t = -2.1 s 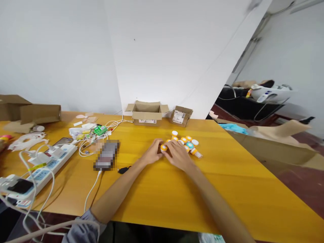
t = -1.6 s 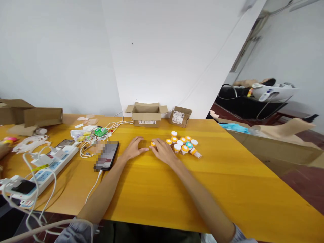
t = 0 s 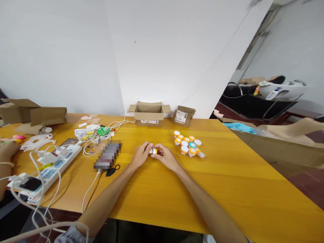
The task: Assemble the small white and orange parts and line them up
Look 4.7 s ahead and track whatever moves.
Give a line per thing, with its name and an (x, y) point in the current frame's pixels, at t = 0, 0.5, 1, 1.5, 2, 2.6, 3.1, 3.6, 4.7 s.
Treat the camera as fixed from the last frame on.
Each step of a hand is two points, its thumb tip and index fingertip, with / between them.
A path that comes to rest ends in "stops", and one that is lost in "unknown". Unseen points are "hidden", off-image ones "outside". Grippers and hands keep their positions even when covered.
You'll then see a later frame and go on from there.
left hand: (153, 144)/(150, 151) (154, 145)/(152, 152) (154, 147)/(154, 152) (154, 147)/(153, 152) (154, 147)/(152, 152) (156, 149)/(156, 146) (155, 147)/(152, 152) (156, 151)/(157, 149) (155, 150)/(155, 153)

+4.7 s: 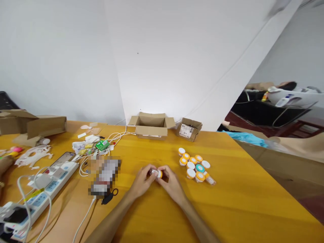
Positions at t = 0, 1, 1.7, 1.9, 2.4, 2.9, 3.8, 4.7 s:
left hand: (158, 173)/(158, 174) (159, 171)/(158, 171) (157, 173)/(157, 171) (157, 174)/(157, 172) (158, 173)/(158, 171) (157, 170)/(158, 168) stops

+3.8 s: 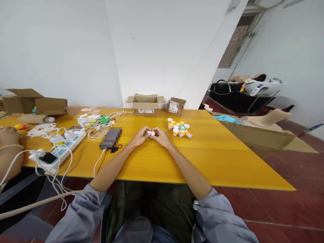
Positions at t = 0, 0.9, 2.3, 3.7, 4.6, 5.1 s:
clear plastic cap: (149, 133) (149, 133) (139, 129) (136, 123) stops
left hand: (152, 134)/(151, 131) (152, 134)/(152, 131) (141, 129)/(140, 128) (143, 132)/(142, 130) (150, 133)/(150, 134) (150, 134)/(150, 136)

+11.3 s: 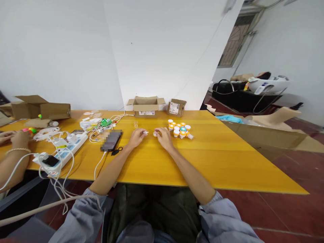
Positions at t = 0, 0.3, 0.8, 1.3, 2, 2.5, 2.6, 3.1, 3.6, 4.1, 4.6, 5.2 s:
white round cap: (155, 134) (155, 134) (154, 135) (153, 135) (153, 135) (153, 135) (153, 135) (152, 135) (152, 135) (157, 131) (155, 133) (145, 131)
small white plastic insert: (146, 132) (143, 133) (144, 130) (145, 127) hidden hidden hidden hidden (137, 132) stops
left hand: (147, 134)/(148, 133) (138, 132)/(139, 132) (145, 136)/(148, 133) (144, 134)/(146, 130) (137, 135)/(144, 131) (137, 132)/(141, 131) (137, 132)/(141, 131) (142, 131)/(146, 130) (148, 139)/(152, 132) (152, 140)/(154, 134) (153, 138)/(155, 133) (147, 136)/(147, 131)
right hand: (154, 132)/(151, 132) (153, 135)/(151, 132) (152, 137)/(150, 134) (152, 138)/(149, 134) (152, 138)/(149, 134) (151, 138)/(148, 134) (151, 138)/(148, 134) (151, 138)/(148, 134) (150, 137)/(150, 134) (156, 133)/(155, 132) (156, 133)/(153, 135) (152, 138)/(148, 135)

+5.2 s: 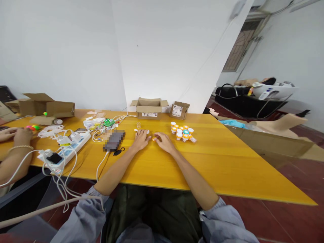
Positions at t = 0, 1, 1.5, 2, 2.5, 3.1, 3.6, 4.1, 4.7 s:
left hand: (149, 137)/(149, 133) (154, 139)/(155, 141) (152, 139)/(154, 141) (152, 139)/(154, 141) (151, 139)/(154, 140) (151, 140)/(152, 141) (149, 135)/(148, 137) (141, 135)/(141, 137) (146, 137)/(147, 135)

